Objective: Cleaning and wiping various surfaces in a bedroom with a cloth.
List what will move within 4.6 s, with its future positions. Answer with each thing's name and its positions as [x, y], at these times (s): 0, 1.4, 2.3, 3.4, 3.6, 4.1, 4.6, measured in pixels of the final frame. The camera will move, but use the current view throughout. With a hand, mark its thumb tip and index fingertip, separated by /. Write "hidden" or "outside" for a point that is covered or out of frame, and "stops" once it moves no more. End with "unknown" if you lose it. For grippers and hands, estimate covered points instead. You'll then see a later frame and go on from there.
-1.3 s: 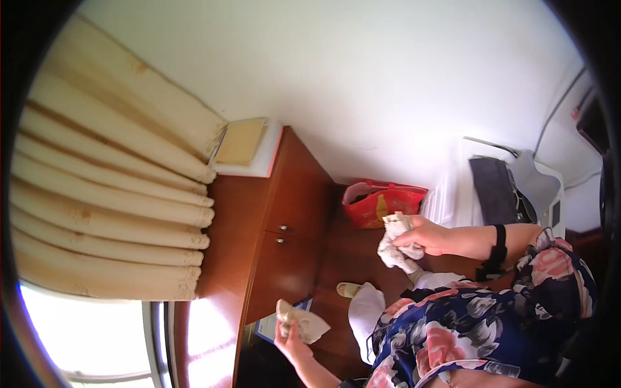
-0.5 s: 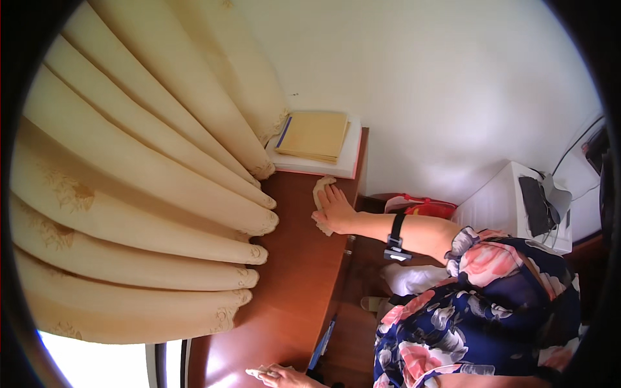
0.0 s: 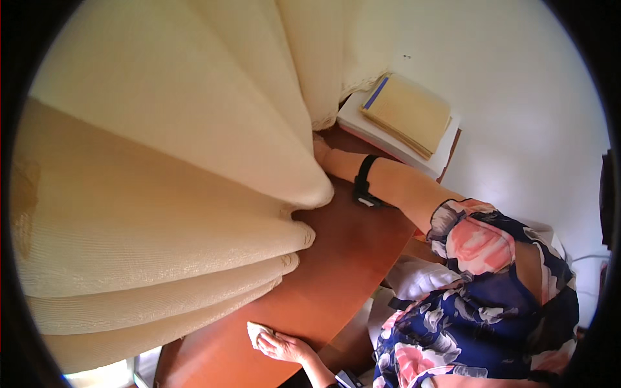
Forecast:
off-white wiping cloth: hidden hidden hidden [370, 188] [342, 239] [290, 277] hidden
crumpled beige cloth: [258, 335] [261, 331] [271, 330] [250, 330] [247, 334] [247, 321] [243, 332]
left hand: [275, 335]/[261, 335] [277, 333]/[264, 335] [287, 325]/[275, 330] [263, 330]/[253, 335] [259, 333]/[249, 337] [259, 321]/[250, 325] [254, 332]/[245, 338]
right hand: [284, 160]/[279, 146] [325, 133]/[321, 111] [327, 155]/[313, 140] [397, 206]/[380, 199] [344, 224]/[333, 229] [328, 290]/[303, 285] [268, 186]/[254, 176]

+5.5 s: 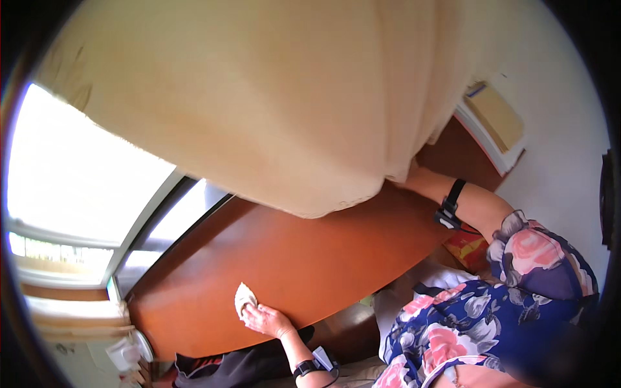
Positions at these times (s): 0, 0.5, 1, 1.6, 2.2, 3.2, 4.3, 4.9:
off-white wiping cloth: hidden [152, 240] [198, 333] [140, 280] [182, 352] [179, 324] [156, 314] [107, 209]
crumpled beige cloth: [244, 300] [192, 311] [174, 387] [184, 384] [170, 378] [181, 357] [152, 328] [150, 313]
left hand: [260, 306]/[247, 306] [206, 319]/[196, 317] outside/[169, 384] [183, 387]/[182, 382] [168, 380]/[166, 374] [177, 359]/[176, 354] [157, 331]/[153, 328] [161, 317]/[152, 314]
right hand: [377, 164]/[371, 142] [163, 259]/[154, 237] [224, 352]/[205, 337] [152, 297]/[142, 279] [204, 363]/[189, 360] [199, 344]/[185, 328] [159, 313]/[157, 312] [106, 229]/[104, 206]

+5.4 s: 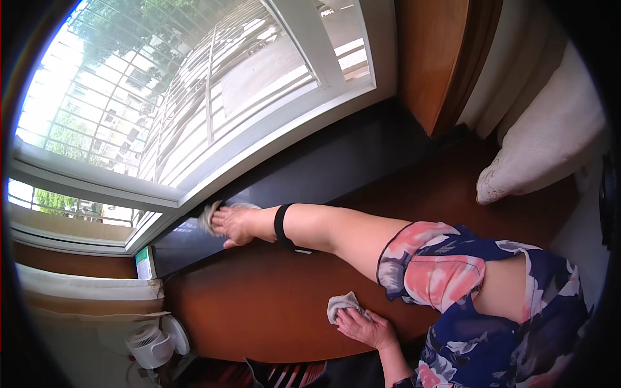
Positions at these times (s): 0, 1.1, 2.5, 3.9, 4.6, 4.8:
off-white wiping cloth: [213, 217] [482, 136] [493, 153] [432, 196] [465, 173] [460, 177]
crumpled beige cloth: [343, 307] [378, 330] [371, 327] [535, 363] hidden hidden
left hand: [368, 311]/[348, 309] [399, 331]/[380, 331] [390, 328]/[370, 329] [535, 373]/[523, 371] unknown
right hand: [226, 248]/[211, 227] [495, 151]/[484, 142] [485, 181]/[491, 158] [451, 218]/[440, 197] [471, 207]/[468, 180] [461, 213]/[459, 184]

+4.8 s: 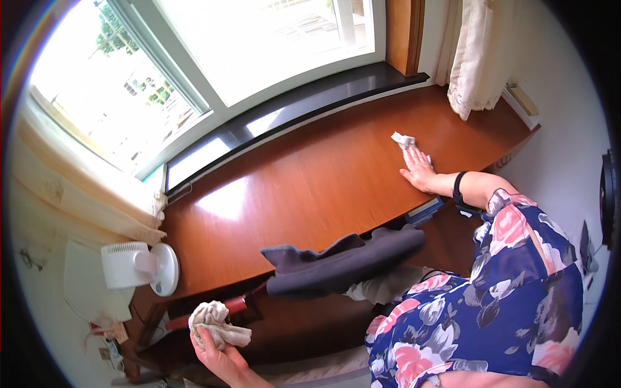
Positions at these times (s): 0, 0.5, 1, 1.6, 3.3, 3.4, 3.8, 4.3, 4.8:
off-white wiping cloth: [406, 144] [310, 154] [229, 192] [320, 196] [353, 238] [341, 238] [268, 270] [307, 196] [200, 126]
crumpled beige cloth: [216, 325] [239, 263] [222, 268] [248, 241] [251, 244] [248, 244] [232, 243] [236, 234] [249, 211]
left hand: [197, 329]/[197, 316] [225, 255]/[232, 250] [211, 262]/[215, 259] [235, 232]/[240, 228] [239, 237]/[244, 232] [237, 237]/[242, 232] [217, 238]/[222, 232] [218, 227]/[224, 221] [235, 197]/[245, 194]
right hand: [402, 171]/[406, 149] [304, 186]/[311, 163] [234, 216]/[229, 198] [335, 192]/[318, 194] [362, 259]/[362, 246] [349, 264]/[349, 252] [268, 286]/[262, 273] [298, 201]/[312, 191] [200, 113]/[228, 98]

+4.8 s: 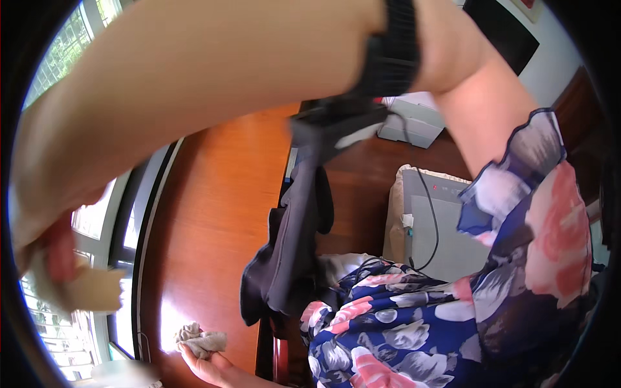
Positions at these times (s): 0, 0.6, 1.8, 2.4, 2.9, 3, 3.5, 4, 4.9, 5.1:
off-white wiping cloth: [76, 281] [77, 339] outside [275, 305] hidden hidden [62, 232] [126, 217] [147, 313] [156, 307]
crumpled beige cloth: [200, 340] [205, 351] outside outside outside outside outside outside outside outside
left hand: [177, 344]/[179, 333] [186, 348]/[185, 342] outside outside outside outside outside outside outside outside
right hand: [62, 258]/[75, 223] [61, 322]/[56, 298] outside [278, 287]/[272, 291] [65, 338]/[63, 315] outside/[119, 373] [54, 208]/[56, 204] [138, 237]/[134, 225] [156, 305]/[149, 306] [152, 312]/[152, 300]

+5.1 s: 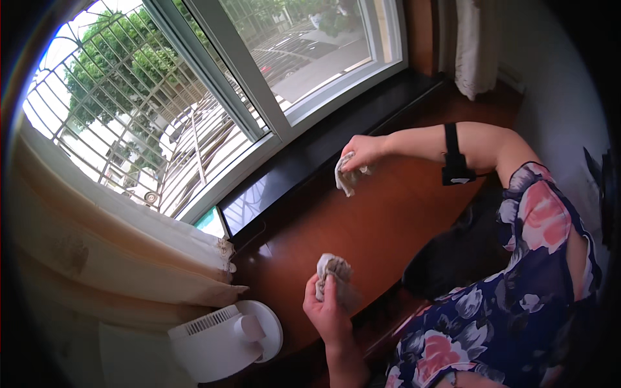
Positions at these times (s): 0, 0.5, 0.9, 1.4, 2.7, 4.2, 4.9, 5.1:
off-white wiping cloth: [346, 174] [164, 136] [272, 173] [233, 196] [258, 233] [309, 312] [301, 329] [291, 351]
crumpled beige cloth: [335, 277] [304, 348] [282, 386] [293, 374] stops
left hand: [328, 277]/[328, 270] [305, 345]/[305, 338] outside/[283, 385] [298, 379]/[293, 375] stops
right hand: [344, 172]/[343, 169] [150, 130]/[168, 117] [260, 167]/[267, 164] [242, 209]/[238, 202] [264, 246]/[256, 234] [300, 303]/[294, 302] [330, 339]/[303, 338] [317, 353]/[307, 354]

